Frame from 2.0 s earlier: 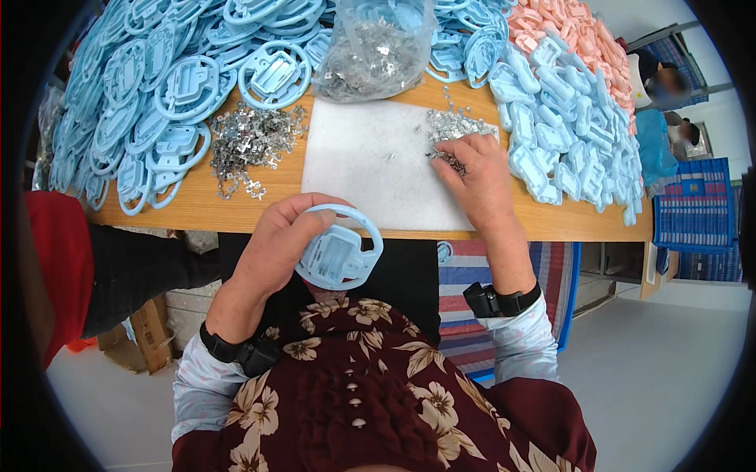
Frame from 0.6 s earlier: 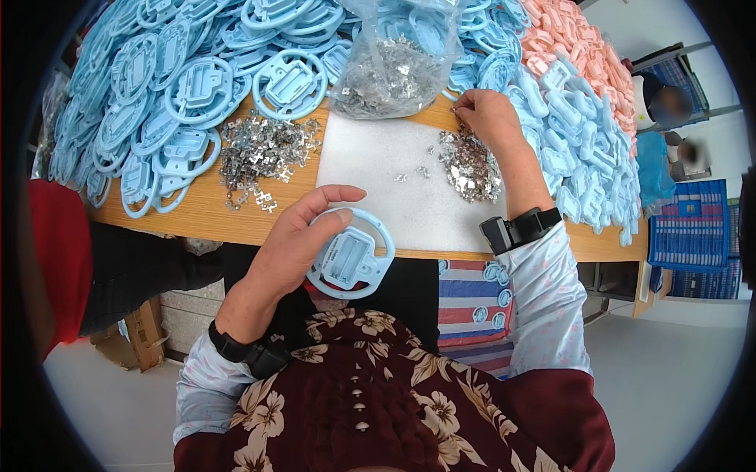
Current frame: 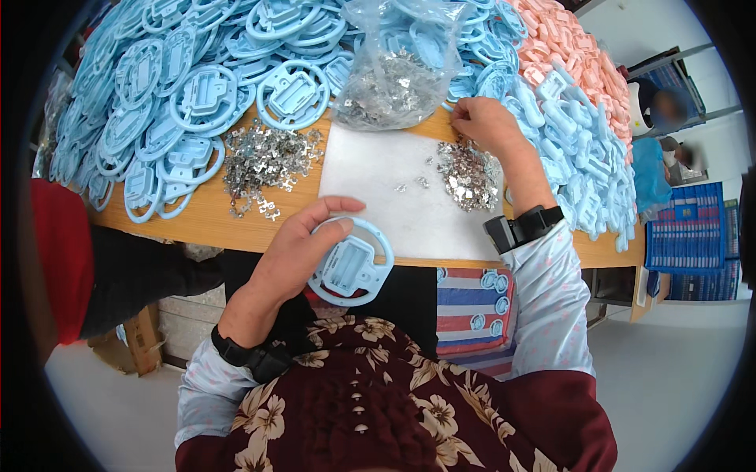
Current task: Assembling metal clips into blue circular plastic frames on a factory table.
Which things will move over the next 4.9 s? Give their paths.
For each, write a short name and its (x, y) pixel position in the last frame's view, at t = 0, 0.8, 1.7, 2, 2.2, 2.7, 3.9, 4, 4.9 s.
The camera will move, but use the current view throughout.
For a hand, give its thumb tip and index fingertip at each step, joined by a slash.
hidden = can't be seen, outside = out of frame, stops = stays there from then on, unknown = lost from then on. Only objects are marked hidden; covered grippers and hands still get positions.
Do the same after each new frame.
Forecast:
blue circular plastic frame: (350, 261) (358, 267) (345, 226) (366, 232) (370, 214) (379, 235) stops
small metal clip: hidden (382, 209) (385, 242) (408, 226) (411, 220) (415, 211) hidden hidden hidden
left hand: (348, 223)/(359, 213) (372, 216)/(375, 222) (315, 184)/(333, 165) (347, 207)/(362, 197) (349, 206)/(354, 198) (373, 223)/(377, 202) (375, 218)/(379, 199) (375, 218)/(378, 198) (363, 212)/(365, 181)
right hand: (461, 122)/(461, 118) (401, 220)/(400, 204) (392, 246)/(388, 243) (414, 231)/(410, 225) (418, 225)/(413, 219) (422, 219)/(421, 214) (420, 228)/(391, 199) (421, 227)/(391, 199) (408, 207)/(396, 199)

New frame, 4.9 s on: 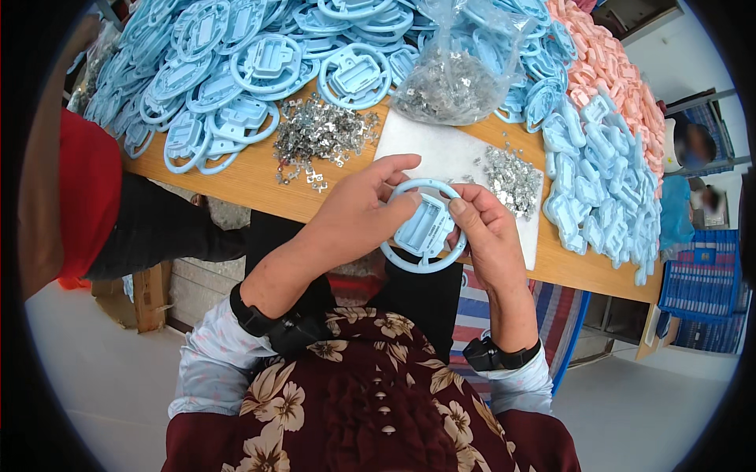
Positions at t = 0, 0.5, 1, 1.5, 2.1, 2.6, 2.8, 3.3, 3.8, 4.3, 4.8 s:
blue circular plastic frame: (423, 225) (411, 215) (384, 211) (418, 213) (415, 212) (411, 209) (414, 209) (419, 212) (402, 191) (361, 153) (340, 140)
left hand: (413, 198)/(416, 171) (404, 195)/(419, 175) (385, 182)/(416, 184) (402, 200)/(402, 178) (401, 203)/(396, 177) (390, 193)/(395, 171) (393, 193)/(398, 172) (400, 199)/(396, 166) (373, 166)/(405, 166) (330, 123)/(367, 122) (324, 130)/(350, 120)
right hand: (457, 200)/(444, 192) (459, 194)/(442, 185) (433, 192)/(426, 180) (455, 196)/(447, 186) (447, 195)/(442, 186) (445, 189)/(437, 185) (446, 192)/(438, 187) (449, 197)/(443, 191) (441, 182)/(427, 156) (391, 125)/(388, 131) (380, 126)/(368, 129)

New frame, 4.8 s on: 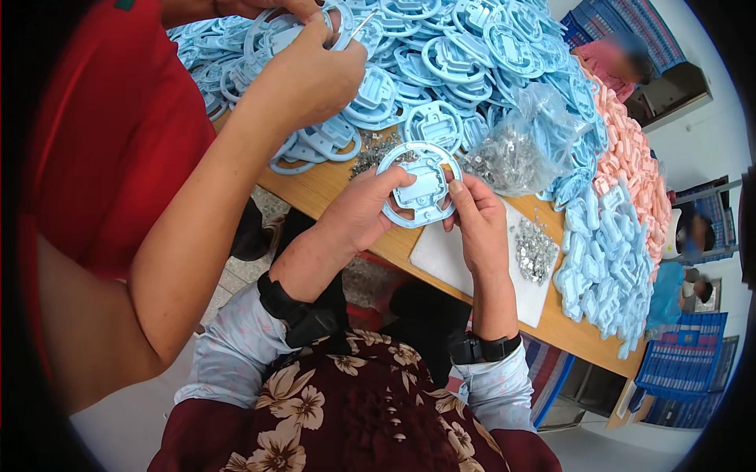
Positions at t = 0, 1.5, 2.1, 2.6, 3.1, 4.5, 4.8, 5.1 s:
blue circular plastic frame: (418, 184) (412, 183) (413, 185) (421, 205) (438, 219) (422, 206) (428, 198) (434, 218)
left hand: (411, 172)/(430, 169) (410, 183)/(422, 169) (418, 180)/(434, 167) (422, 208)/(426, 186) (481, 296)/(477, 294) (460, 257)/(452, 252) (439, 229)/(439, 228) (435, 222)/(434, 200)
right hand: (456, 182)/(441, 181) (447, 177)/(434, 178) (449, 180)/(437, 172) (442, 266)/(466, 235) (465, 345)/(463, 339) (532, 244)/(533, 234) (534, 241)/(537, 232) (521, 246)/(524, 236)

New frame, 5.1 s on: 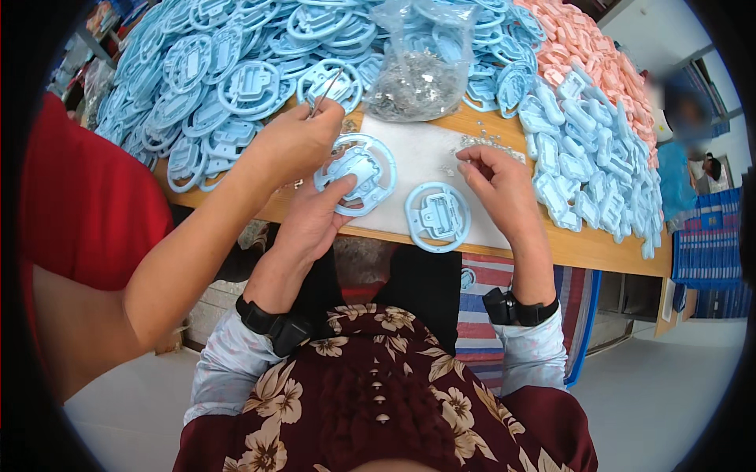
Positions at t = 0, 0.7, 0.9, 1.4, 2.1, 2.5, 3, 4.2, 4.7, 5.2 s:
blue circular plastic frame: (356, 175) (404, 197) (409, 194) (393, 209) (313, 224) (265, 228) (283, 237) (242, 250) (234, 249) (193, 200)
clear plastic bag of metal clips: (421, 68) (421, 68) (421, 68) (421, 68) (421, 68) (421, 68) (416, 82) (155, 29) (111, 75) (111, 75)
left hand: (352, 178)/(353, 157) (381, 212)/(416, 182) (389, 240)/(411, 180) (386, 195)/(396, 177) (302, 219)/(308, 184) (249, 232)/(249, 202) (268, 242)/(269, 209) (237, 252)/(235, 230) (226, 251)/(227, 232) (176, 203)/(185, 176)
right hand: (467, 168)/(467, 157) (432, 163)/(424, 157) (437, 166)/(427, 158) (417, 180)/(408, 171) (298, 133)/(297, 125) (471, 30)/(493, 13) (415, 61)/(428, 22) unknown

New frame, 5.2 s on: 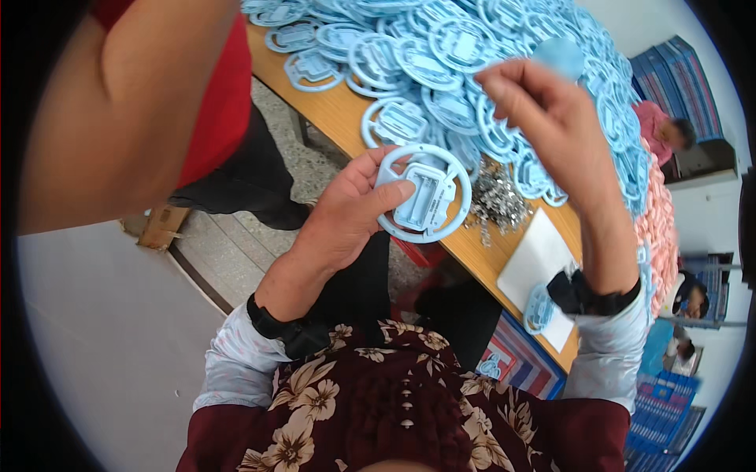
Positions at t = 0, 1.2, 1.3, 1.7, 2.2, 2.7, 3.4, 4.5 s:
blue circular plastic frame: (423, 194) (507, 297) (498, 298) (500, 293) (505, 290) (514, 293) (513, 297) (461, 309)
blue circular plastic frame: (540, 308) (540, 308) (542, 312) (546, 288) (548, 248) stops
left hand: (410, 184)/(415, 155) (512, 285)/(518, 266) (498, 283)/(503, 264) (502, 281)/(503, 259) (512, 279)/(512, 260) (496, 256)/(503, 235) (515, 284)/(513, 269) (453, 276)/(460, 248)
right hand: (494, 86)/(486, 78) (541, 314)/(548, 291) (532, 325)/(559, 297) (529, 307)/(567, 277) (532, 285)/(530, 262) (543, 278)/(525, 263) (544, 287)/(532, 273) (543, 200)/(543, 207)

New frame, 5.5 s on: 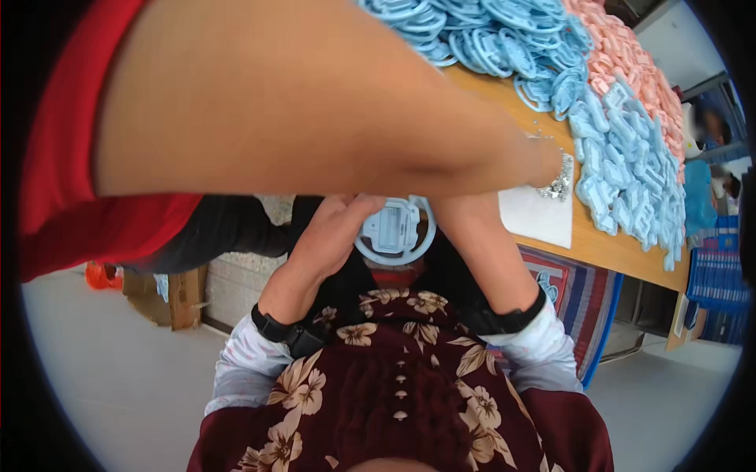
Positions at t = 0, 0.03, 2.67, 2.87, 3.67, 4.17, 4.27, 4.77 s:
blue circular plastic frame: (395, 228) (391, 229) (431, 253) (447, 231) (455, 227) (466, 219) (440, 211) (423, 203)
thin metal screwdriver: hidden hidden (473, 225) (479, 220) (505, 199) (500, 181) (515, 180) (480, 189)
left hand: (377, 199)/(390, 187) (378, 198)/(391, 185) (522, 161)/(522, 153) (446, 197)/(456, 201) (444, 192)/(456, 191) (448, 202)/(459, 175) (446, 197)/(455, 174) (442, 198)/(461, 173)
right hand: (429, 159)/(433, 139) (432, 165)/(433, 150) (486, 235)/(470, 218) (503, 241)/(481, 217) (498, 213)/(493, 204) (505, 193)/(484, 194) (511, 194)/(490, 194) (453, 196)/(457, 191)

